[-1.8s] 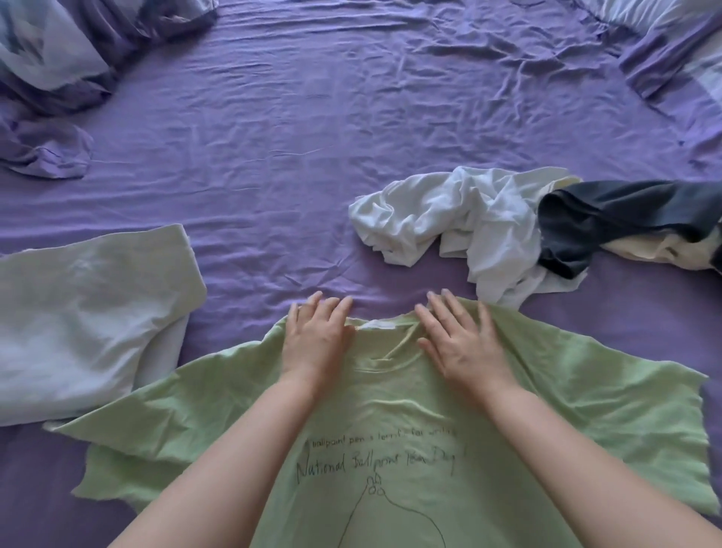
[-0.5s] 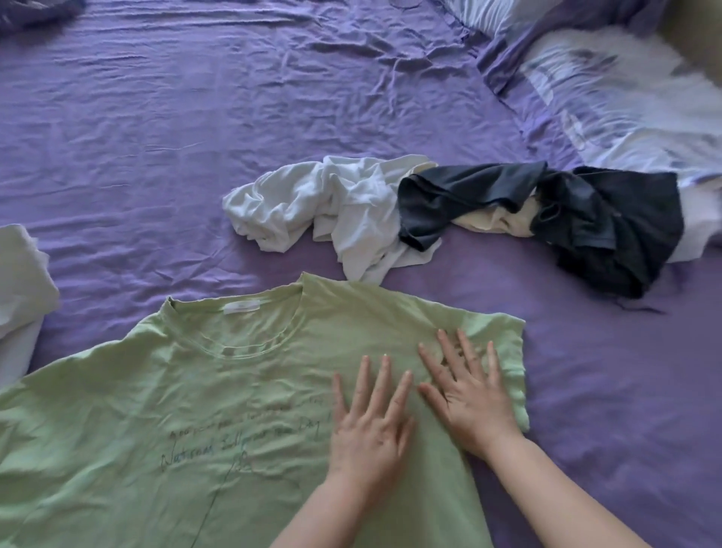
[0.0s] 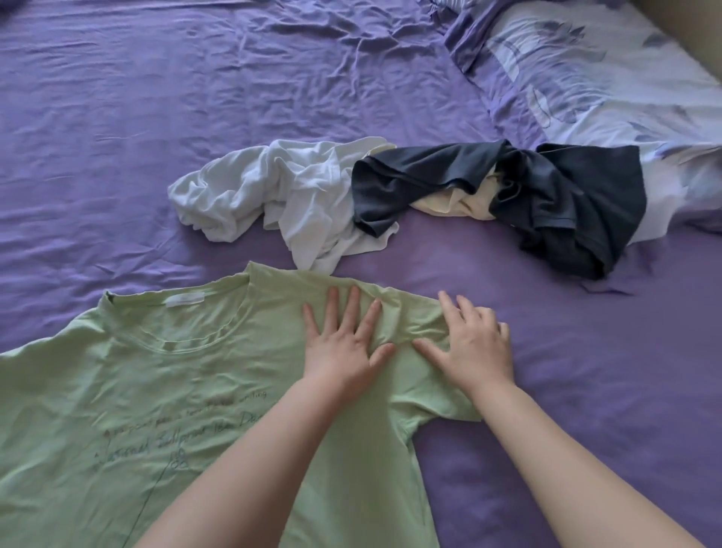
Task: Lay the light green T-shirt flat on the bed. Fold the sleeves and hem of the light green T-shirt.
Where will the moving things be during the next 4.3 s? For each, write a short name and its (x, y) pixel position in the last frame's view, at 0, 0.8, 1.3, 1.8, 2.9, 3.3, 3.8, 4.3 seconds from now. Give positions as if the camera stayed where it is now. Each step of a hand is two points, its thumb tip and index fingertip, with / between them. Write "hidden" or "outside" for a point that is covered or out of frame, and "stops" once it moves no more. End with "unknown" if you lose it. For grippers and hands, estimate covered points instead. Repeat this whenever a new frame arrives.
light green T-shirt: (203, 441) (211, 502) (217, 496) (163, 501) (139, 490) (218, 475) (251, 486) (251, 486)
left hand: (392, 339)/(377, 294) (328, 358)/(285, 323) (243, 349)/(240, 326) (103, 495)/(124, 437) outside (48, 492)/(47, 424) (106, 537)/(112, 465) outside
right hand: (415, 334)/(445, 291) (361, 412)/(337, 377) (295, 424)/(302, 384) (166, 473)/(148, 415) outside (105, 410)/(105, 395) (166, 488)/(175, 446) outside

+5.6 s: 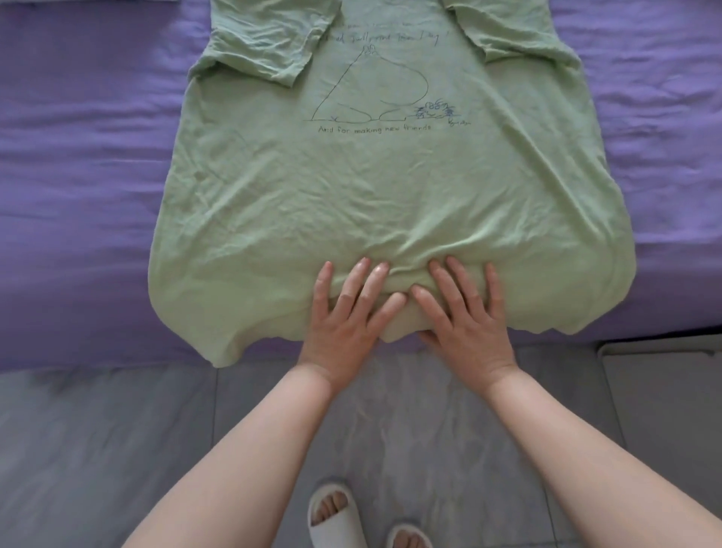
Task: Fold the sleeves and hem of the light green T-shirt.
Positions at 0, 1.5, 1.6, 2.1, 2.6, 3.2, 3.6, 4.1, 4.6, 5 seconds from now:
light green T-shirt: (393, 158) (401, 21) (408, 14) outside outside (383, 24) (368, 20) (388, 2) (392, 20) (405, 39)
left hand: (382, 306)/(395, 288) (393, 80)/(382, 31) (357, 47)/(361, 4) outside outside outside outside/(428, 4) outside (465, 9)/outside (391, 29)/(376, 32)
right hand: (418, 316)/(417, 279) outside/(491, 31) (503, 1)/(500, 0) outside outside outside outside outside outside outside

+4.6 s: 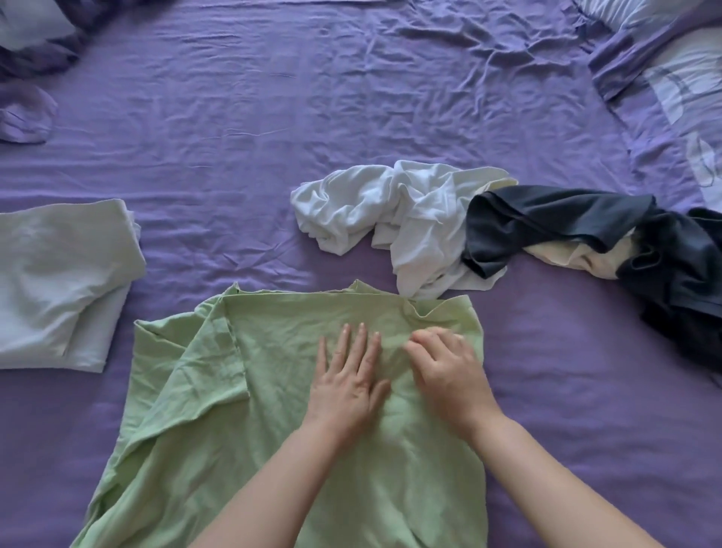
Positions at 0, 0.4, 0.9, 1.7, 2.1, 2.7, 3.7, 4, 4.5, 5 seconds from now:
light green T-shirt: (299, 418) (317, 423) (290, 412) (264, 409) (248, 405) (263, 432) (275, 420) (280, 423) (286, 421) (286, 421)
left hand: (384, 382)/(371, 339) (298, 427)/(296, 388) (164, 365)/(164, 317) (148, 337)/(137, 337) (99, 312)/(88, 272) (109, 533)/(100, 519) outside/(340, 494) (399, 534)/(418, 483) (475, 534)/(461, 456) (499, 547)/(489, 529)
right hand: (417, 362)/(407, 347) (337, 372)/(344, 353) (180, 378)/(199, 347) (169, 353)/(178, 328) (157, 370)/(168, 331) outside/(181, 493) outside/(461, 507) (484, 526)/(500, 497) (455, 409)/(473, 386) (442, 336)/(467, 304)

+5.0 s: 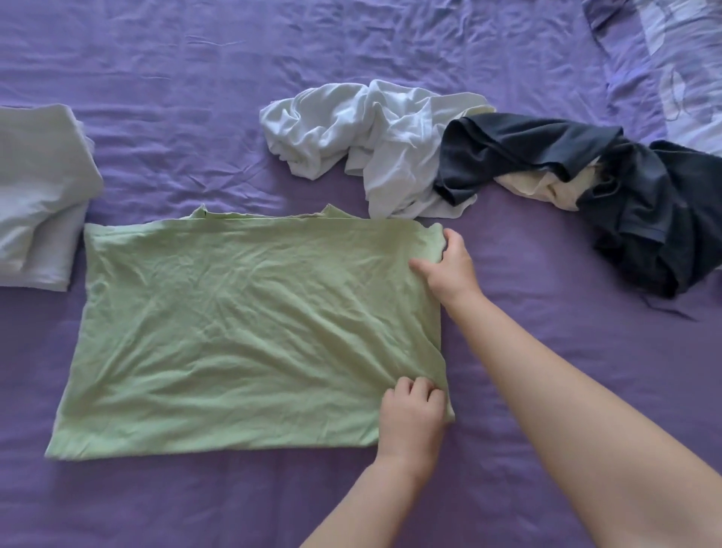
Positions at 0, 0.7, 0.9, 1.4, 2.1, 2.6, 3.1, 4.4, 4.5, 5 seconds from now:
light green T-shirt: (259, 333) (164, 350) (138, 355) (134, 350) (168, 341) (143, 354) (92, 346) (130, 305) (84, 292) outside
left hand: (449, 434)/(441, 421) (148, 452)/(147, 421) (78, 449)/(74, 420) (38, 410)/(56, 377) (109, 432)/(91, 374) (71, 442)/(58, 438) (13, 408)/(11, 377) (80, 295)/(76, 311) (23, 279)/(19, 289) outside
right hand: (410, 259)/(436, 230) (165, 244)/(187, 182) (105, 255)/(124, 196) (106, 305)/(99, 263) (206, 450)/(202, 406) (223, 442)/(222, 414) (219, 346)/(215, 331) (201, 270)/(218, 229) (176, 250)/(183, 206) outside

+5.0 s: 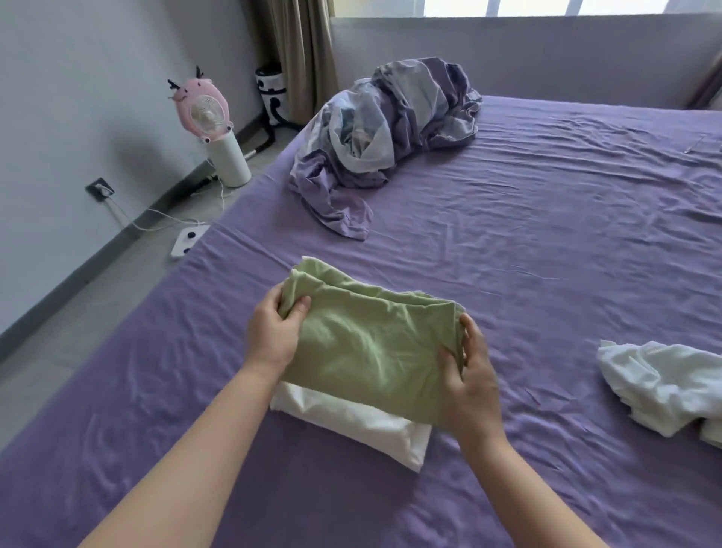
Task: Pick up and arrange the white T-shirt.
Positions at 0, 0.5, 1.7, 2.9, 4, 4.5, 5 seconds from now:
light green T-shirt: (372, 345) (361, 356) hidden hidden hidden hidden hidden
white T-shirt: (668, 384) (668, 384) (647, 398) outside outside outside outside
left hand: (308, 296)/(304, 285) (356, 356)/(346, 323) outside/(718, 443) unknown
right hand: (442, 351)/(460, 311) (385, 374)/(402, 340) outside unknown

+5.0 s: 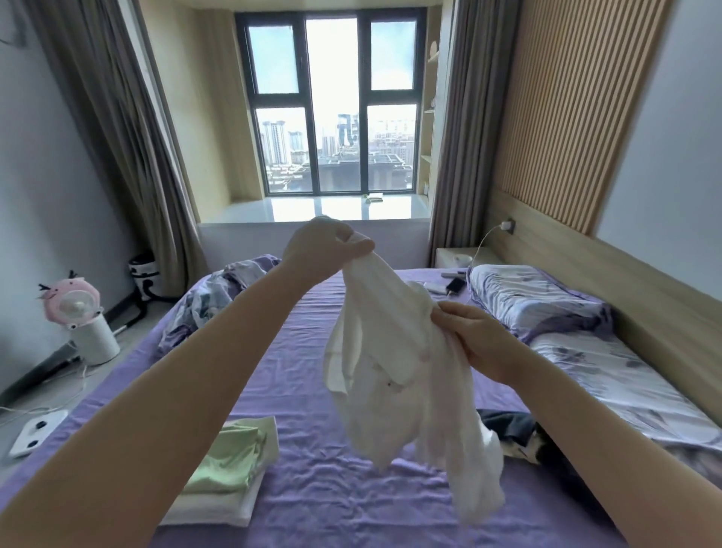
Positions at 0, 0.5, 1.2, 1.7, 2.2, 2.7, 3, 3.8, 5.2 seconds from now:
white T-shirt: (406, 379) (402, 426) (401, 442) (407, 471) (409, 473) (382, 465) (379, 464) (398, 487) (395, 492)
left hand: (366, 239)/(354, 257) (417, 301)/(437, 293) (406, 330)/(413, 312) (421, 364)/(412, 350) (406, 447)/(404, 444) (379, 354)/(378, 363) (383, 412)/(368, 370) (413, 352)/(412, 372) (379, 374)/(372, 371)
right hand: (426, 311)/(411, 312) (405, 324)/(404, 311) (405, 345)/(394, 353) (421, 350)/(414, 361) (436, 335)/(434, 349) (408, 413)/(417, 423) (399, 374)/(404, 388) (467, 404)/(465, 385) (388, 424)/(396, 407)

